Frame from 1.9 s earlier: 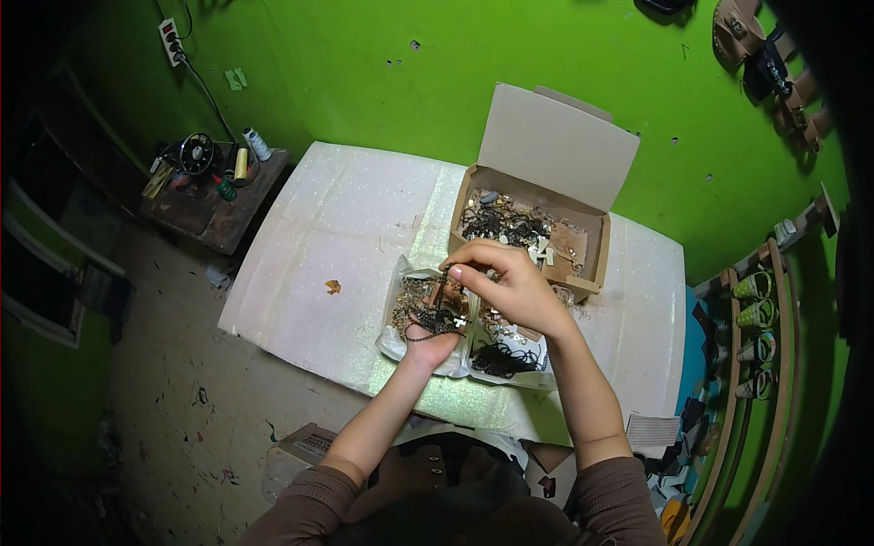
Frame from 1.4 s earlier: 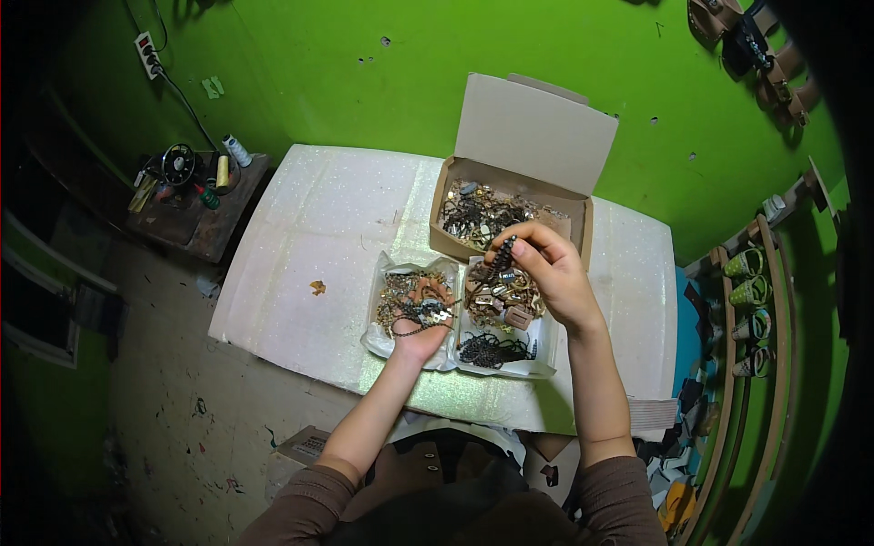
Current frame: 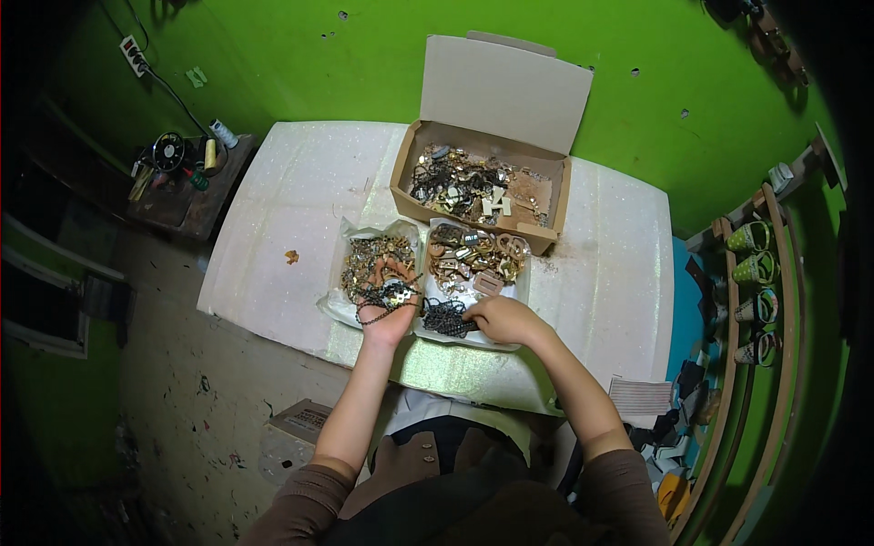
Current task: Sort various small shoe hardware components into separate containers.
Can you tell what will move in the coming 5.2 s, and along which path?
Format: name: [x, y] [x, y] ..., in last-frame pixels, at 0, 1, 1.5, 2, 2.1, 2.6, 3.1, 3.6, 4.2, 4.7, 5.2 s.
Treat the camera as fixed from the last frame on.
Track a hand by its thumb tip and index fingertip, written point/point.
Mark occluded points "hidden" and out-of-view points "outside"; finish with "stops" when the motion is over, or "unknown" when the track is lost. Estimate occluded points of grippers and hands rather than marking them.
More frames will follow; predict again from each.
handful of metal shoe hardware: [391, 296] [375, 286] [381, 284] [377, 280] [376, 277] [378, 275] [382, 283] [387, 281] [405, 284] stops
black beaded strand: [378, 307] [373, 300] [366, 273] [355, 268] [356, 264] [358, 263] [371, 277] [379, 280] [395, 283] stops
small gold buckle: hidden hidden hidden hidden hidden hidden hidden [412, 297] [435, 280] [429, 284] [457, 279]
left hand: [373, 277]/[377, 262] [383, 269]/[402, 260] [375, 262]/[395, 252] [374, 253]/[393, 244] [374, 252]/[392, 244] [374, 252]/[390, 242] [378, 254]/[398, 245] [381, 260]/[385, 254] [398, 266]/[400, 267] [397, 268]/[399, 278] [390, 267]/[393, 281]
right hand: [478, 321]/[467, 320] [380, 286]/[381, 273] [363, 263]/[360, 252] [349, 250]/[345, 240] [350, 253]/[347, 243] [347, 248]/[344, 238] [365, 252]/[364, 242] [410, 300]/[415, 291] [431, 287]/[439, 273] [434, 293]/[434, 280] [470, 274]/[456, 270]

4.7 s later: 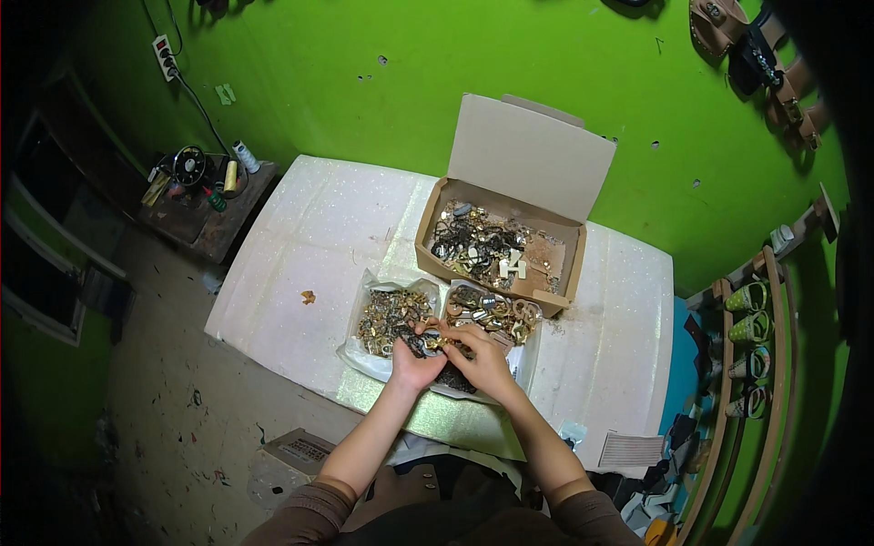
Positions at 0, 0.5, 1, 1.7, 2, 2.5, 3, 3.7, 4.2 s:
handful of metal shoe hardware: [422, 343] [422, 343] [424, 340] [404, 332] [395, 331] [380, 332] [369, 337] [381, 325] [383, 324]
black beaded strand: [414, 341] [413, 343] [414, 339] [395, 330] [386, 329] [371, 327] [365, 333] [462, 318] [514, 344]
small gold buckle: [445, 341] [471, 338] [493, 330] [468, 326] [464, 325] hidden hidden hidden hidden
left hand: [413, 322]/[415, 332] [407, 321]/[410, 335] [408, 318]/[411, 333] [394, 310]/[393, 324] [385, 307]/[384, 321] [378, 311]/[379, 316] [375, 320]/[380, 315] [377, 302]/[381, 298] [373, 303]/[378, 297]
right hand: [449, 351]/[449, 338] [484, 334]/[470, 329] [499, 336]/[504, 329] [466, 347]/[475, 346] [456, 343]/[466, 339] [398, 340]/[403, 330] [369, 335]/[377, 324] [489, 329]/[488, 318] [526, 345]/[526, 340]

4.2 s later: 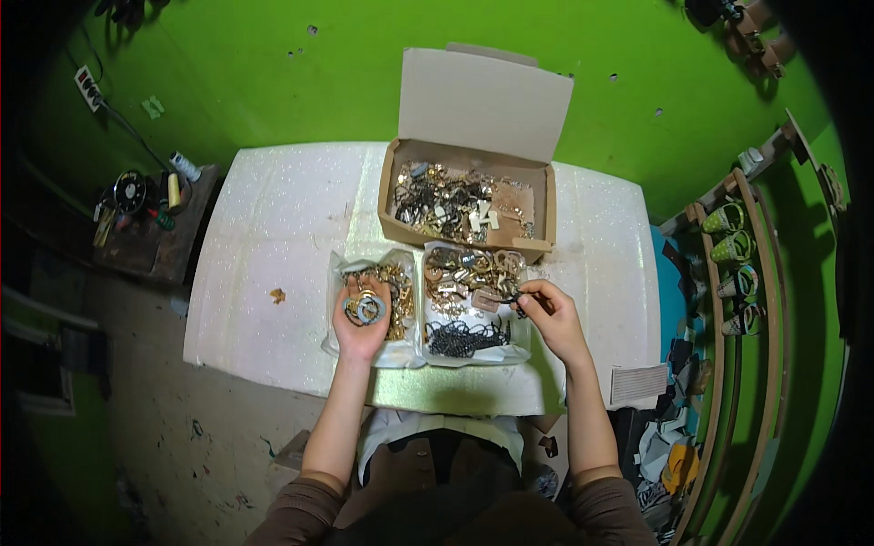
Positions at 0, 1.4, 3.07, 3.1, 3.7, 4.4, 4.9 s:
handful of metal shoe hardware: [363, 307] hidden [359, 313] [360, 313] [376, 320] [364, 330] [370, 336]
black beaded strand: [507, 300] [460, 336] [456, 336] [455, 335] hidden hidden hidden
round silver buckle: [365, 308] hidden [364, 314] [364, 314] [378, 321] [366, 330] [370, 335]
right hand: [520, 299]/[518, 294] [484, 335]/[481, 326] [474, 344]/[467, 326] [475, 345]/[467, 329] [410, 321]/[410, 315] [373, 354]/[372, 343] [371, 350]/[371, 341]

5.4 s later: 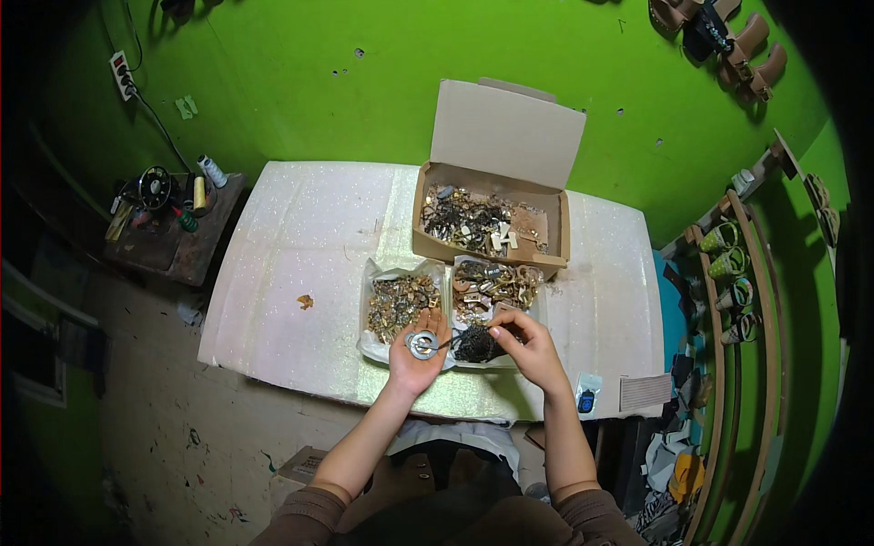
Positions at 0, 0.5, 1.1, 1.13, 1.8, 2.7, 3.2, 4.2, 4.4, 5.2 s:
handful of metal shoe hardware: [422, 344] [419, 342] [415, 340] [415, 340] [412, 331] [414, 331] [392, 333] [422, 325] stops
short black beaded strand: [460, 336] [537, 332] [495, 319] [493, 318] [498, 334] hidden hidden hidden hidden hidden
round silver buckle: [422, 344] [419, 342] [415, 340] [415, 341] [412, 331] [415, 331] [393, 333] [484, 299] [473, 296] hidden
left hand: [411, 325]/[425, 312] [406, 326]/[415, 310] [399, 326]/[405, 308] [398, 327]/[405, 308] [395, 316]/[402, 299] [401, 311]/[414, 294] [391, 313]/[407, 300] [415, 308]/[427, 291] [415, 308]/[424, 292] [407, 312]/[416, 293]
right hand: [494, 331]/[493, 326] [547, 321]/[544, 318] [523, 313]/[517, 305] [523, 313]/[518, 305] [513, 328]/[509, 324] [438, 328]/[440, 322] [404, 336]/[410, 327] [496, 309]/[496, 302] [485, 311]/[480, 303] [473, 320]/[465, 310]

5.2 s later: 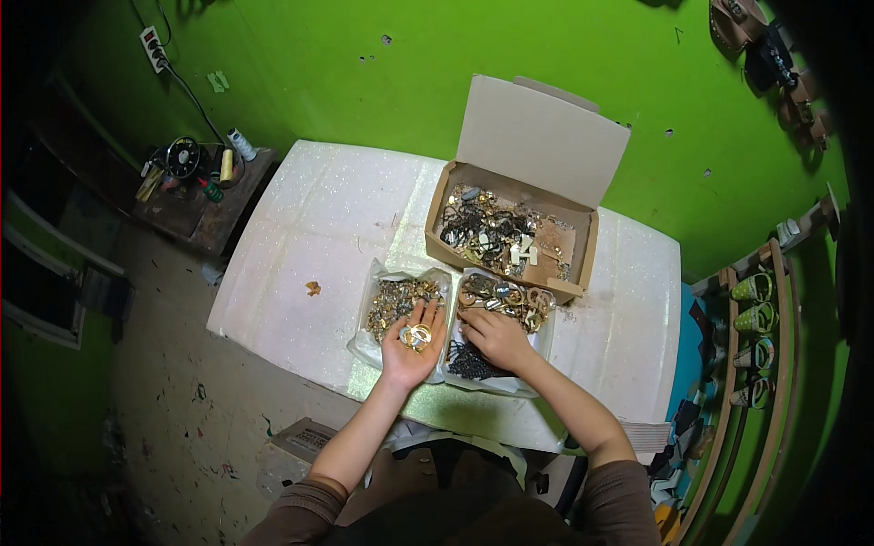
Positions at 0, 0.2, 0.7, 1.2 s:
handful of metal shoe hardware: [415, 337] [422, 332] [401, 332] [395, 341]
round gold buckle: [419, 334] [428, 330] [407, 343] [438, 340]
right hand: [474, 336]/[468, 325] [451, 337]/[451, 320] [412, 355]/[420, 342] [430, 343]/[440, 337]

